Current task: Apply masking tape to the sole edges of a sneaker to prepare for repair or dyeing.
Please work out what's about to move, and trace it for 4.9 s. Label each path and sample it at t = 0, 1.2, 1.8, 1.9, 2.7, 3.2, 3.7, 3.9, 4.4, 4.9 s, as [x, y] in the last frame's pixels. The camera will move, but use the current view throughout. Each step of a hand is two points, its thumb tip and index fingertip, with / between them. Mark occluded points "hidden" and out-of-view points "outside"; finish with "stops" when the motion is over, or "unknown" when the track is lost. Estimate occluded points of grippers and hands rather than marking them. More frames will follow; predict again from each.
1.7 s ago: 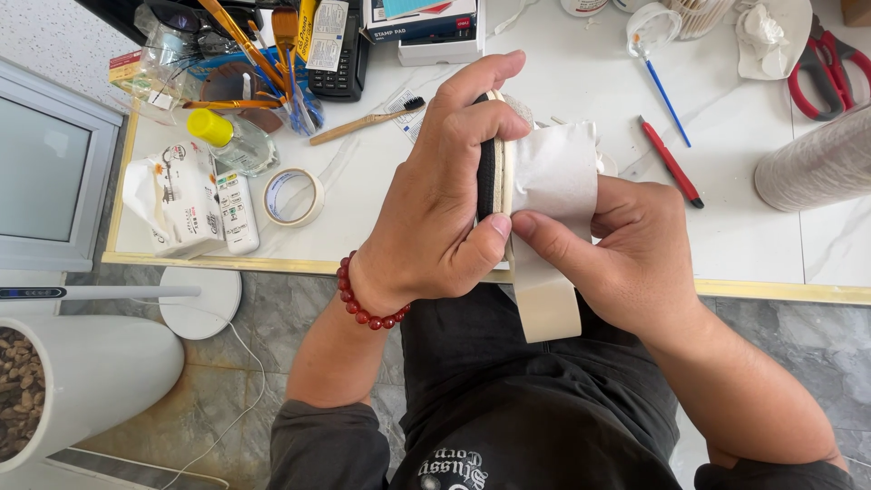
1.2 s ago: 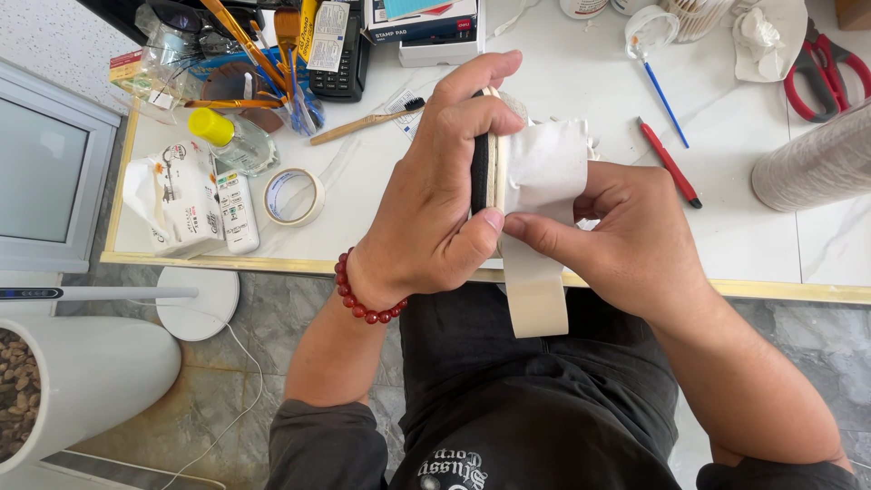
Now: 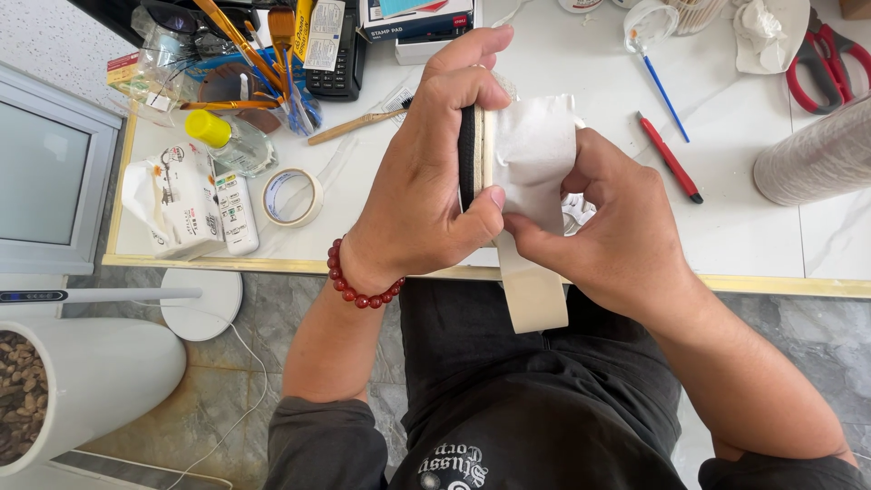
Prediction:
white sneaker with black sole: [501, 157] [501, 161] [503, 161] [502, 161] [505, 158] [504, 183] [501, 179] [498, 181] [504, 158] [511, 137]
wide masking tape roll: [535, 299] [523, 301] [523, 301] [521, 301] [520, 302] [520, 314] [515, 313] [508, 314] [508, 310] [534, 297]
left hand: [496, 193]/[488, 109] [496, 188]/[490, 111] [496, 197]/[495, 108] [498, 201]/[493, 109] [496, 177]/[498, 95] [493, 194]/[500, 107] [485, 193]/[495, 122] [484, 194]/[489, 128] [477, 165]/[507, 141] [483, 148]/[505, 94]
right hand: [512, 224]/[529, 156] [510, 229]/[523, 164] [508, 230]/[517, 168] [513, 224]/[520, 166] [509, 196]/[547, 144] [521, 158]/[536, 137] [535, 126]/[553, 120] [528, 127]/[548, 115] [531, 202]/[588, 148] [508, 208]/[509, 199]

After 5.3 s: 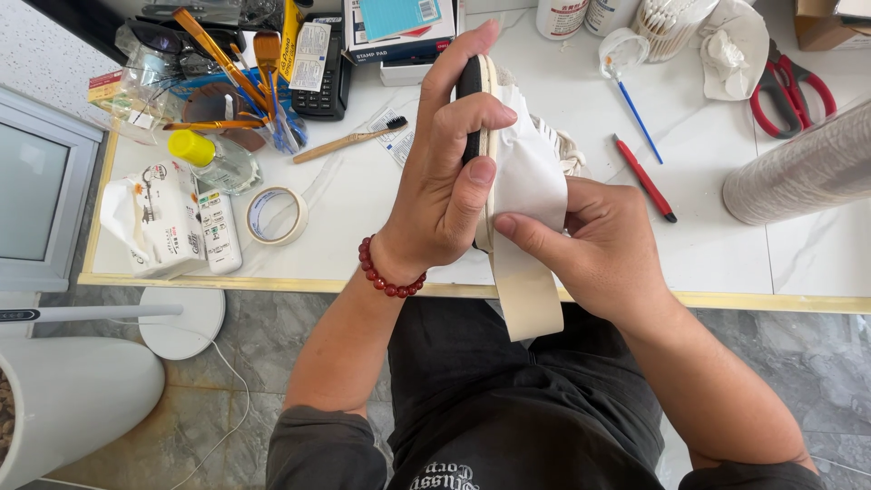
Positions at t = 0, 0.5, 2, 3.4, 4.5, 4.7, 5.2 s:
left hand: [485, 162]/[509, 114] [499, 199]/[490, 123] [476, 204]/[477, 121] [476, 210]/[489, 126] [474, 206]/[489, 123] [472, 206]/[485, 123] [475, 211]/[490, 129]
right hand: [506, 225]/[508, 211] [506, 222]/[502, 208] [513, 207]/[524, 206] [505, 209]/[506, 190] [502, 220]/[507, 192] [501, 215]/[506, 187] [508, 181]/[525, 184]

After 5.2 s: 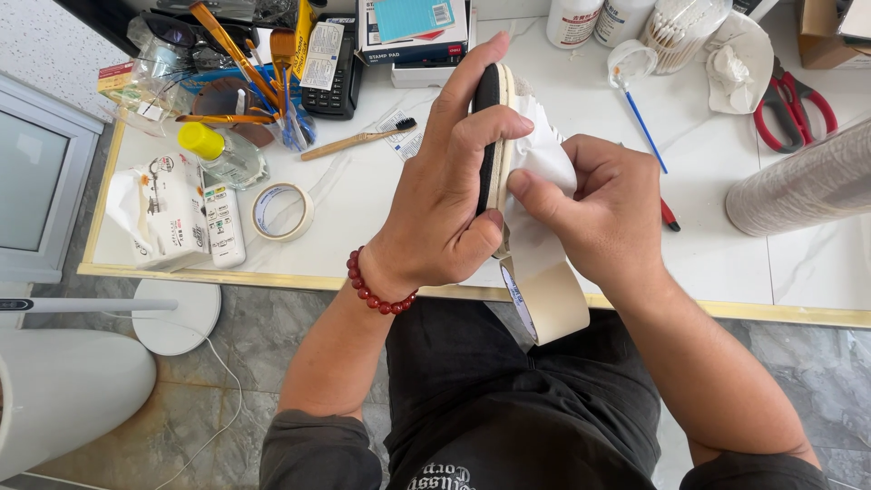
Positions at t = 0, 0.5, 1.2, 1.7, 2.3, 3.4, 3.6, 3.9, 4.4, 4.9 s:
white sneaker with black sole: [514, 157] [512, 153] [524, 124] [521, 96] [528, 117] [525, 157] [521, 159] [518, 159] [492, 162] [495, 158]
wide masking tape roll: [547, 301] [541, 302] [539, 286] [526, 258] [532, 298] [556, 339] [552, 340] [546, 343] [537, 327] [539, 315]
left hand: [488, 210]/[509, 128] [483, 203]/[503, 121] [508, 173]/[514, 70] [490, 116]/[487, 19] [491, 148]/[487, 31] [496, 194]/[483, 74] [491, 195]/[476, 79] [489, 197]/[469, 81] [471, 193]/[442, 86] [475, 182]/[446, 92]
right hand: [519, 181]/[535, 186] [514, 194]/[528, 179] [516, 198]/[553, 165] [516, 172]/[542, 122] [517, 201]/[547, 151] [522, 241]/[547, 189] [522, 238]/[544, 185] [519, 226]/[541, 172] [507, 231]/[527, 182] [505, 223]/[528, 181]

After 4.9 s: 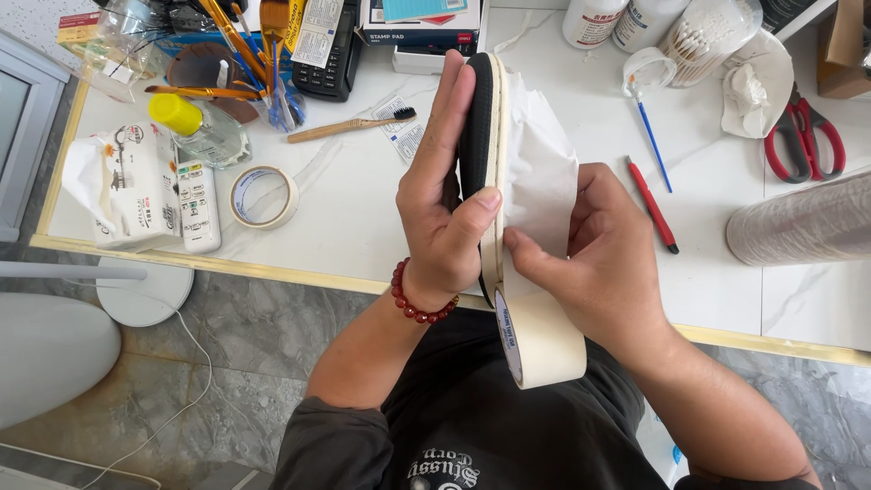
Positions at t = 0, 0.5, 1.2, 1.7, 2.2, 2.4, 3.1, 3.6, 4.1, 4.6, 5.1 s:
white sneaker with black sole: [509, 166] [517, 154] [522, 148] [516, 150] [517, 152] [519, 149] [534, 156] [531, 157] [532, 159] [519, 153] [513, 182]
wide masking tape roll: [540, 336] [535, 325] [542, 325] [538, 327] [539, 325] [540, 323] [548, 318] [547, 325] [553, 335] [538, 346] [517, 362]
left hand: [486, 192]/[463, 89] [494, 164]/[497, 66] [517, 164]/[505, 70] [506, 165]/[497, 73] [504, 161]/[498, 67] [509, 152]/[505, 60] [520, 202]/[498, 104] [518, 199]/[498, 107] [514, 207]/[495, 107] [501, 232]/[467, 121] [489, 250]/[463, 134]
right hand: [512, 235]/[540, 191] [514, 248]/[513, 201] [523, 233]/[519, 207] [514, 242]/[519, 224] [514, 249]/[515, 237] [512, 248]/[522, 238] [525, 228]/[531, 220] [525, 252]/[530, 243] [527, 258]/[542, 239] [546, 199]/[563, 167] [532, 180]/[552, 144]

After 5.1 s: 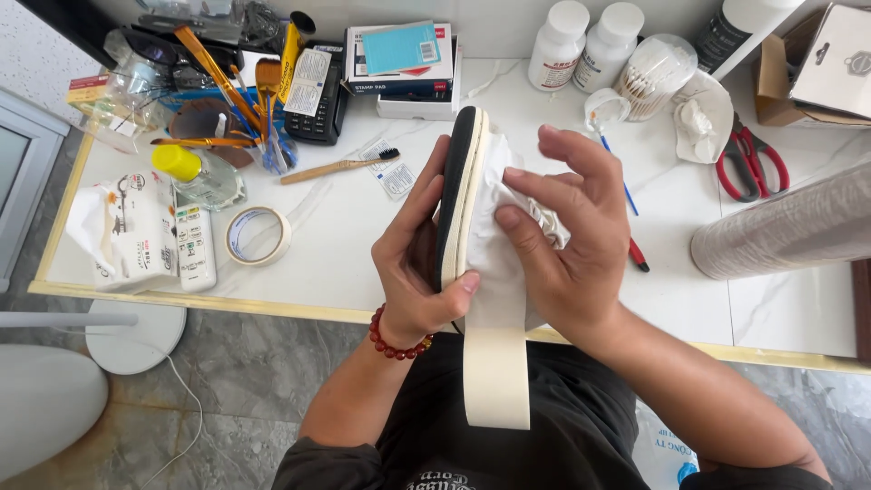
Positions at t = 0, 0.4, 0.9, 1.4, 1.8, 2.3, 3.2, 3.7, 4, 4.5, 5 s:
white sneaker with black sole: [485, 211] [482, 198] [474, 178] [471, 164] [476, 163] [477, 165] [475, 164] [471, 162] [467, 161] [460, 170] [454, 165]
wide masking tape roll: [497, 377] [498, 359] [531, 314] [537, 317] [546, 318] [544, 325] [524, 325] [507, 308] [508, 303] [510, 298] [527, 306]
left hand: [468, 274]/[438, 171] [462, 248]/[441, 152] [473, 204]/[436, 118] [472, 203]/[429, 121] [476, 201]/[432, 127] [468, 198]/[435, 130] [460, 211]/[430, 141] [461, 181]/[429, 118] [476, 207]/[424, 111] [463, 202]/[408, 124] [459, 181]/[393, 108]
right hand: [501, 209]/[516, 178] [519, 209]/[538, 173] [500, 241]/[506, 209] [495, 244]/[491, 221] [491, 240]/[492, 234] [488, 236]/[499, 240] [484, 243]/[489, 229] [478, 247]/[482, 227] [475, 244]/[482, 225] [537, 335]/[549, 260] [525, 309]/[533, 264]

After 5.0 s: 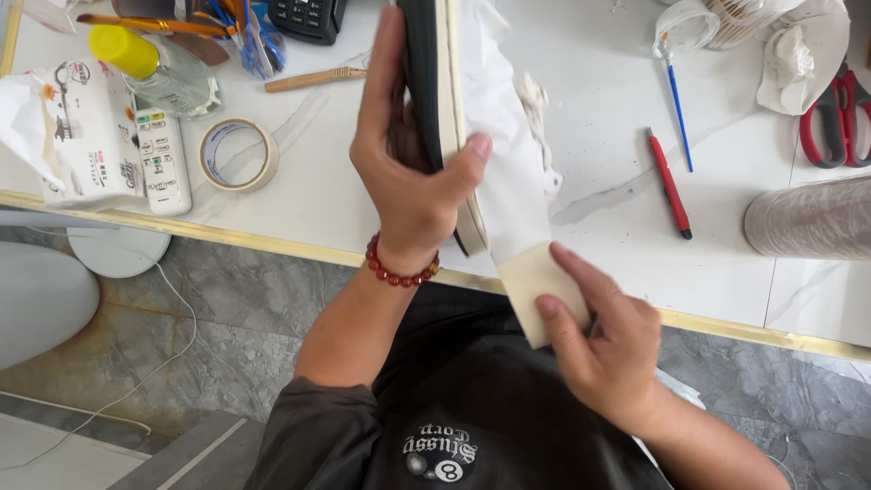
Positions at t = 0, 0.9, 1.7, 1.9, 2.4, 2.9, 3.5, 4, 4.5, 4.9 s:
white sneaker with black sole: [476, 116] [468, 99] [477, 91] [476, 99] [484, 89] [483, 87] [486, 87] [489, 90] [490, 99] [492, 106]
wide masking tape roll: [543, 294] [519, 282] [511, 282] [507, 296] [521, 288] [516, 293] [500, 300] [504, 296] [519, 292] [521, 292]
left hand: [481, 138]/[400, 25] [463, 115]/[396, 16] [476, 174]/[417, 64] [479, 188]/[427, 73] [466, 190]/[437, 87] [461, 190]/[436, 83] stops
right hand: [540, 296]/[557, 246] [519, 257]/[472, 183] [521, 194]/[562, 115] [499, 177]/[514, 172] [498, 161]/[510, 153] [488, 171]/[519, 133] [484, 199]/[573, 59] [491, 200]/[555, 65] [482, 198]/[564, 57] [491, 201]/[570, 52]

